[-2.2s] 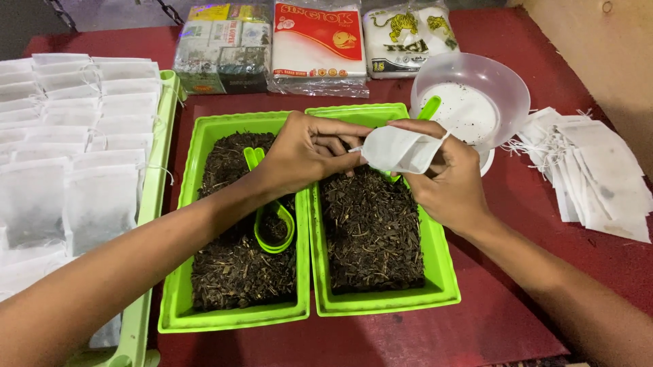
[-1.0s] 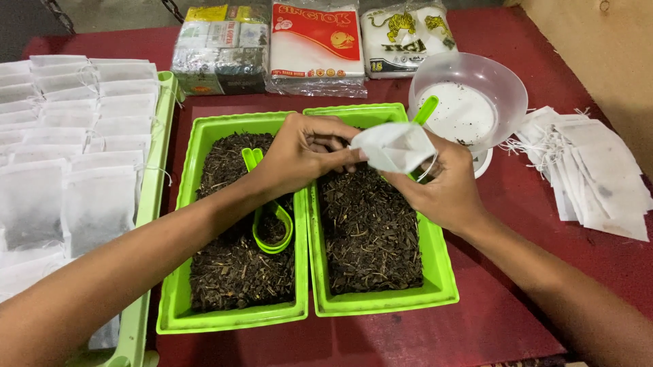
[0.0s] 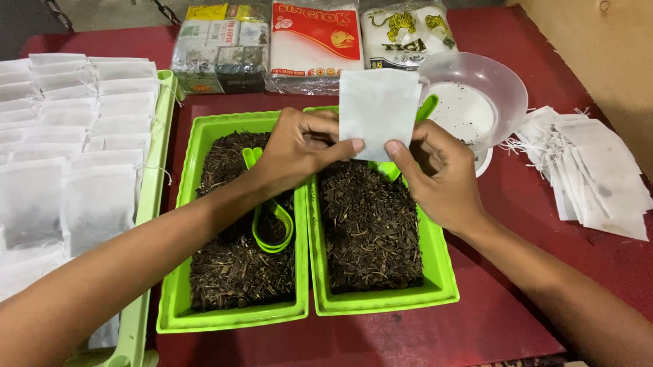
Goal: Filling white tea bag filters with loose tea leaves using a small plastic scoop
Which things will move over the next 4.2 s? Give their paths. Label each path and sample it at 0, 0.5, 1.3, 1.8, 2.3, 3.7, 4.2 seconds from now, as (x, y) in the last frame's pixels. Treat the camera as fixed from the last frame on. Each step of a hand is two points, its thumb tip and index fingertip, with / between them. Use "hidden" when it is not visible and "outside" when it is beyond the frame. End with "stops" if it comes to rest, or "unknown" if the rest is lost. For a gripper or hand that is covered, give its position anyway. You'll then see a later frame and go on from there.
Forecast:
white drawstring tea bag: (377, 114) (381, 118) (390, 122) (375, 133) (347, 120) (349, 118) (356, 119)
green plastic scoop: (418, 118) (418, 118) (418, 118) (418, 118) (418, 118) (413, 176) (418, 171)
left hand: (363, 148)/(363, 140) (363, 149)/(344, 109) (374, 128)/(374, 111) (367, 115)/(371, 106) (335, 94)/(339, 95) (341, 90)/(345, 89) (348, 91)/(352, 93)
right hand: (396, 147)/(394, 148) (390, 158)/(395, 154) (411, 152)/(420, 138) (414, 137)/(447, 91) (409, 136)/(425, 77) (425, 156)/(423, 140) (415, 144)/(438, 138)

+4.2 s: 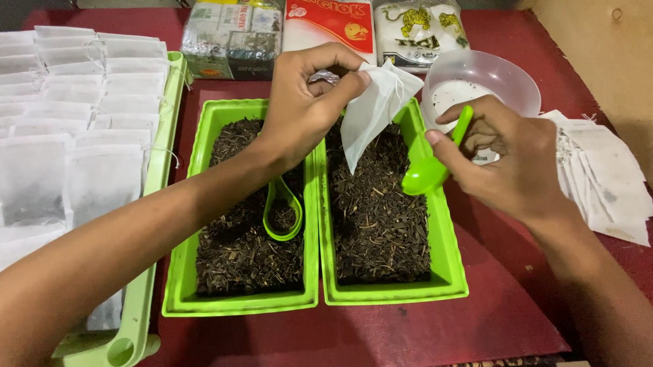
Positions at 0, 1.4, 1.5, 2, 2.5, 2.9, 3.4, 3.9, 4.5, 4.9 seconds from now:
white drawstring tea bag: (374, 107) (373, 112) (374, 111) (384, 114) (393, 126) (398, 130) (395, 136) (395, 136) (377, 103) (374, 102)
green plastic scoop: (438, 160) (433, 142) (436, 138) (476, 101) (521, 69) (517, 74) (502, 83) (498, 84) (486, 74) (421, 115)
left hand: (368, 77)/(372, 80) (368, 76)/(372, 81) (369, 77)/(373, 81) (376, 86)/(380, 87) (396, 109)/(390, 99) (397, 114)/(396, 104) (398, 114)/(396, 104) (396, 111)/(397, 100) (370, 83)/(370, 73) (369, 78)/(370, 71)
right hand: (429, 136)/(453, 131) (453, 108)/(454, 113) (457, 104)/(457, 110) (512, 65)/(514, 74) (577, 40)/(576, 55) (581, 46)/(573, 67) (560, 84)/(564, 87) (546, 102)/(555, 96) (518, 81)/(528, 75) (430, 119)/(434, 111)

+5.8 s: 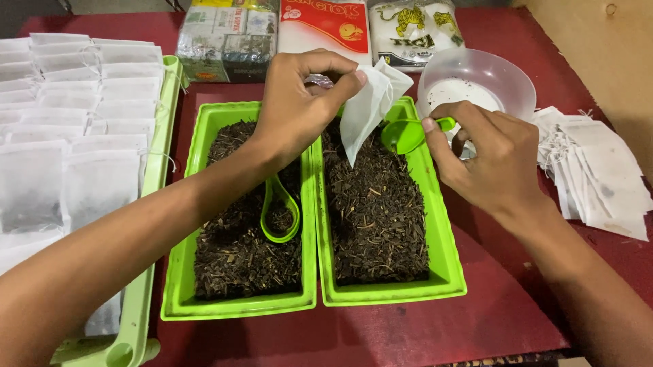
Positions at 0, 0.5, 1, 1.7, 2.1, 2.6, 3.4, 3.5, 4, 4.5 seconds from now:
white drawstring tea bag: (369, 105) (370, 110) (370, 111) (371, 112) (372, 111) (373, 115) (375, 124) (375, 126) (376, 119) (364, 99)
green plastic scoop: (415, 133) (418, 137) (415, 133) (413, 131) (445, 104) (488, 74) (478, 86) (474, 84) (485, 79) (410, 117)
left hand: (365, 76)/(369, 75) (366, 80)/(370, 78) (368, 79)/(371, 86) (369, 82)/(372, 82) (371, 79)/(371, 80) (378, 93)/(374, 86) (381, 105)/(378, 92) (380, 103)/(375, 92) (377, 94)/(376, 90) (356, 72)/(361, 66)
right hand: (430, 118)/(435, 120) (433, 119)/(438, 119) (430, 115)/(437, 114) (428, 115)/(432, 114) (466, 79)/(474, 95) (538, 53)/(546, 74) (514, 90)/(532, 91) (508, 102)/(528, 97) (517, 106)/(528, 95) (421, 127)/(425, 111)

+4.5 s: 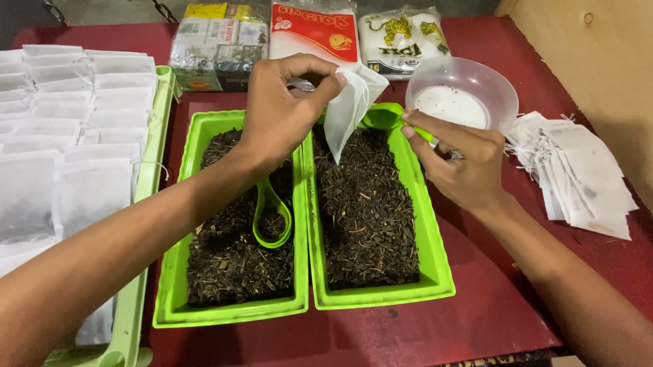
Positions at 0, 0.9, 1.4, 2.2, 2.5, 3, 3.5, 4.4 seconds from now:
white drawstring tea bag: (350, 106) (351, 112) (352, 113) (354, 116) (357, 117) (360, 125) (360, 128) (347, 103)
green plastic scoop: (396, 122) (395, 126) (394, 129) (412, 115) (446, 86) (444, 91) (428, 101) (411, 109)
left hand: (342, 80)/(346, 74) (347, 84)/(352, 84) (349, 86)/(352, 84) (350, 90)/(351, 85) (352, 96)/(355, 89) (356, 100)/(361, 92) (355, 102)/(359, 93) (336, 78)/(343, 70)
right hand: (407, 132)/(410, 116) (406, 129)/(404, 117) (405, 129)/(405, 118) (426, 109)/(428, 106) (470, 77)/(469, 79) (468, 103)/(483, 93) (440, 129)/(463, 110) (433, 115)/(433, 107)

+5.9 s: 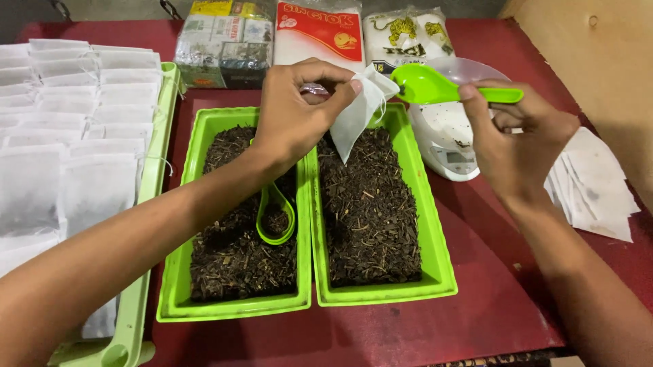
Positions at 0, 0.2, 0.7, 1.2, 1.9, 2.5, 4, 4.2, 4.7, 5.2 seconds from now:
white drawstring tea bag: (358, 108) (367, 114) (373, 119) (372, 124) (369, 129) (369, 130) (355, 108) (355, 108) (361, 114) (369, 121)
green plastic scoop: (449, 90) (462, 83) (463, 88) (458, 92) (452, 97) (441, 100) (395, 132) (401, 127) (463, 78) (441, 96)
left hand: (359, 87)/(359, 79) (370, 92)/(365, 84) (375, 99)/(370, 90) (368, 98)/(368, 92) (364, 97)/(366, 95) (366, 100)/(368, 94) (350, 80)/(351, 76) (351, 83)/(352, 77) (362, 95)/(359, 85) (365, 100)/(366, 89)
right hand: (469, 84)/(475, 80) (488, 79)/(493, 84) (488, 96)/(498, 93) (478, 102)/(496, 99) (459, 125)/(484, 104) (446, 135)/(471, 111) (404, 148)/(412, 121) (411, 131)/(417, 116) (490, 73)/(496, 71) (447, 126)/(468, 109)

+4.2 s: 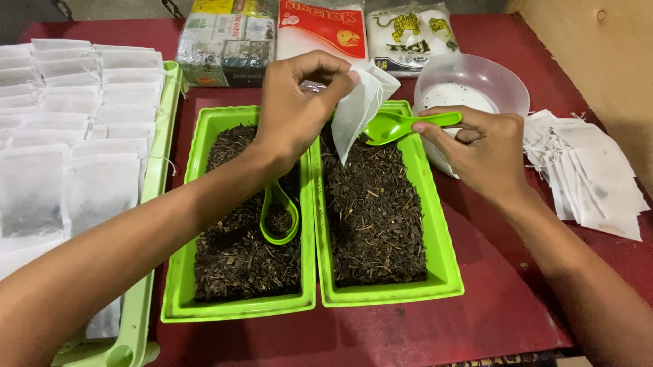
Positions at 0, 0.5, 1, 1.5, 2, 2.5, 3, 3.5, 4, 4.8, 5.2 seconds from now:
white drawstring tea bag: (359, 106) (364, 112) (373, 119) (356, 110) (368, 122) (396, 111) (391, 111) (375, 123) (376, 123) (392, 140) (375, 160)
green plastic scoop: (405, 125) (468, 74) (449, 93) (407, 131) (441, 96) stops
left hand: (354, 80)/(356, 75) (366, 93)/(363, 82) (369, 98)/(370, 87) (341, 83)/(350, 82) (357, 86)/(366, 88) (363, 83)/(392, 78) (370, 164)/(370, 154) (366, 177)/(368, 157) (370, 173)/(360, 156) (367, 172)/(365, 178) (362, 166)/(368, 175)
right hand: (416, 128)/(422, 113) (497, 69)/(503, 67) (452, 124)/(475, 106) (417, 127)/(421, 121) (421, 119)/(446, 78) (407, 139)/(418, 147) (390, 168)/(388, 140) (388, 175)/(375, 155) (383, 176)/(378, 154) (397, 169)/(384, 159) (386, 182)/(382, 149)

